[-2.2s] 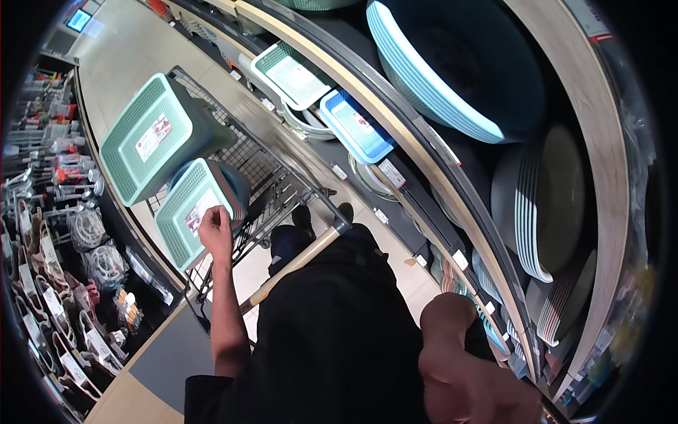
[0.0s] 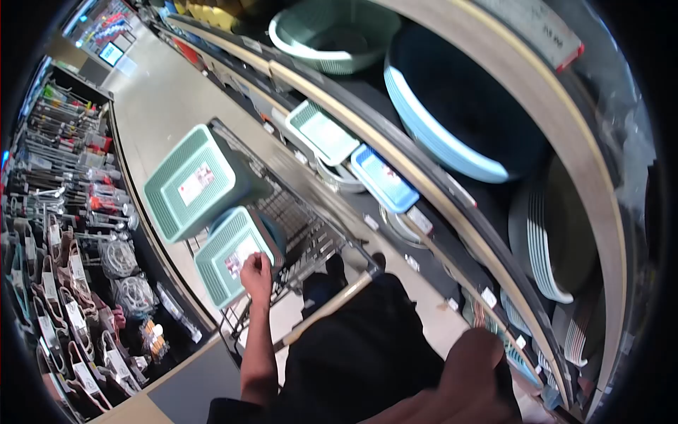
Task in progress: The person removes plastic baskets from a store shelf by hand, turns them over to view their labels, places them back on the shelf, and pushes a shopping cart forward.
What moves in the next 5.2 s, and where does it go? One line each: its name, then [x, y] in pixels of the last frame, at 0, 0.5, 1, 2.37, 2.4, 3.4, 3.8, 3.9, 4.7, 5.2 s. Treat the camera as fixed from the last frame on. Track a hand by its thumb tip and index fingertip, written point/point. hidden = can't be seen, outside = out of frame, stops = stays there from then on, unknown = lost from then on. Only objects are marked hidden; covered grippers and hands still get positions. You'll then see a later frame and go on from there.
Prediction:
small mint green basket: hidden [233, 257] [233, 258] [214, 259] [213, 258] [369, 206] [390, 180] [389, 180] stops
small mint green basket: hidden hidden hidden [231, 282] [231, 282] [231, 282] [231, 282] [231, 282] [228, 269] [227, 264]
metal shopping cart: [293, 242] [293, 242] [293, 242] [275, 246] [274, 245] [288, 245] stops

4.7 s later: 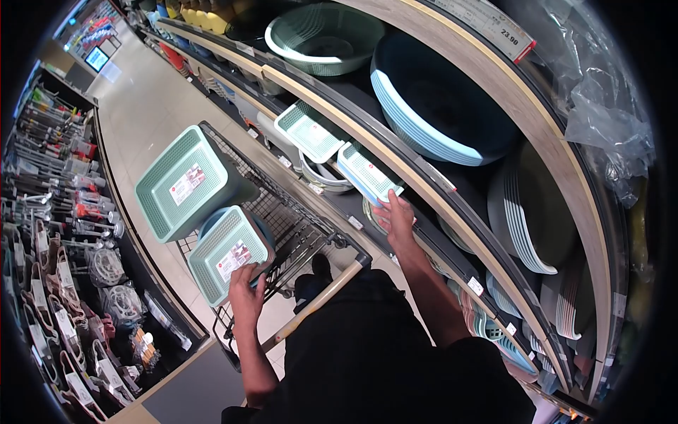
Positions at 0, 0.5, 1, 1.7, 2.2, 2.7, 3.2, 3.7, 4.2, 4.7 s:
small mint green basket: [228, 254] [224, 254] [220, 252] [246, 256] [312, 258] [382, 188] [373, 174] stops
small pink basket: hidden hidden hidden [235, 256] [235, 256] [235, 256] [235, 256] [235, 256] [224, 254] [220, 253]
left hand: [262, 277]/[254, 266] [257, 272]/[252, 265] [251, 267]/[245, 263] [283, 292]/[279, 279] [334, 316]/[345, 305] [307, 275]/[302, 255] [292, 279]/[287, 264] [267, 280]/[258, 266] [261, 275]/[253, 263] [253, 267]/[249, 262]
right hand: [390, 191]/[390, 196] [395, 226]/[392, 225] [395, 230]/[391, 227] [351, 242]/[339, 244] [370, 241]/[358, 245] [407, 217]/[393, 212] [389, 193]/[381, 191] [395, 194]/[382, 191] [383, 210]/[371, 207] [391, 225]/[383, 221]

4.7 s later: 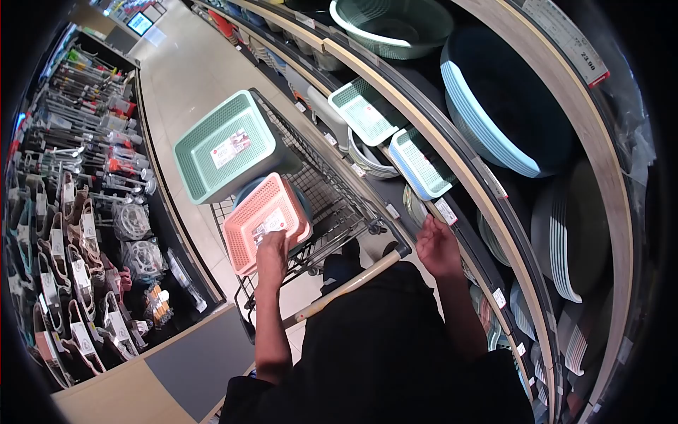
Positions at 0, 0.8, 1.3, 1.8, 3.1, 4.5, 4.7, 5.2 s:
small pink basket: [262, 223] [349, 230] [387, 204] [439, 182] [428, 166] [428, 166] hidden hidden
small pink basket: [301, 225] [301, 225] [301, 225] [301, 225] [267, 226] [381, 186] [405, 181] [432, 171]
left hand: [289, 241]/[285, 235] [364, 286]/[377, 273] [362, 274]/[372, 255] [328, 252]/[325, 236] [302, 243]/[298, 234] [336, 255]/[333, 232] [332, 252]/[329, 229] [335, 257]/[333, 240]
right hand: [436, 220]/[429, 215] [407, 227]/[403, 211] [428, 229]/[414, 221] [444, 202]/[436, 195] [423, 219]/[411, 218] [419, 231]/[404, 222] [428, 227]/[413, 219] [433, 188]/[426, 182]

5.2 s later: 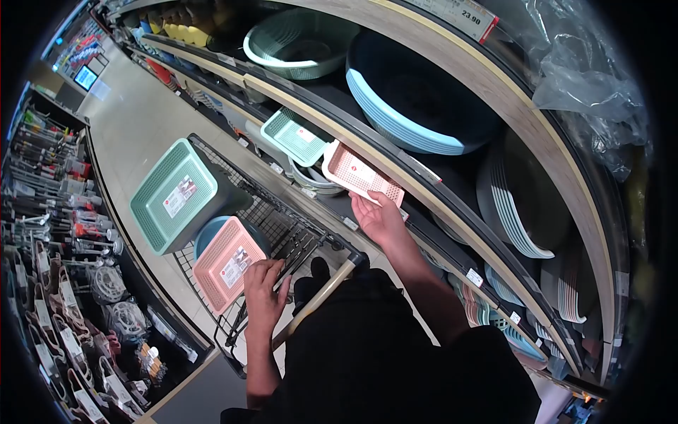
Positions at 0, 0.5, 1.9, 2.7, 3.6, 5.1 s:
small pink basket: [229, 265] [229, 265] [226, 269] [278, 248] [366, 175] [351, 170]
small mint green basket: hidden hidden [262, 260] [262, 260] [235, 270] [255, 261]
left hand: [288, 279]/[282, 263] [281, 282]/[275, 268] [255, 275]/[249, 268] [305, 306]/[315, 289] [269, 278]/[261, 266] [258, 290]/[260, 281]
right hand: [369, 192]/[362, 188] [361, 181]/[352, 177] [329, 242]/[323, 239] [330, 236]/[322, 242] [371, 183]/[358, 185] [315, 247]/[309, 255]

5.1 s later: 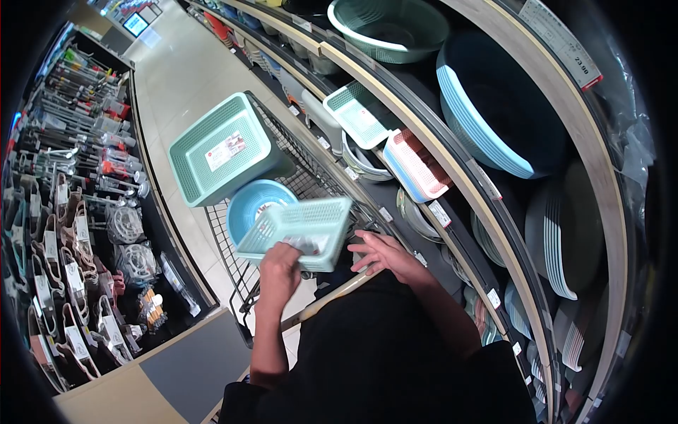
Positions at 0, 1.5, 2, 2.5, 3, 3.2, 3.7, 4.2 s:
small mint green basket: [297, 233] [430, 169] [420, 160] stops
metal shopping cart: [309, 192] [309, 192] [309, 192] [309, 192] [304, 209] [303, 206] [287, 200] [281, 190]
left hand: [295, 265]/[300, 256] [346, 270]/[351, 258] [336, 275]/[339, 265] [241, 276]/[219, 266] [238, 279]/[237, 286] [237, 277]/[237, 283] [232, 271]/[231, 277] [228, 256]/[225, 264]
right hand: [367, 233]/[356, 239] [440, 183]/[424, 181] [426, 177]/[411, 172] [367, 225]/[376, 204] [352, 220]/[364, 199] [352, 219]/[361, 199] [342, 211]/[351, 191] [337, 194]/[346, 174]

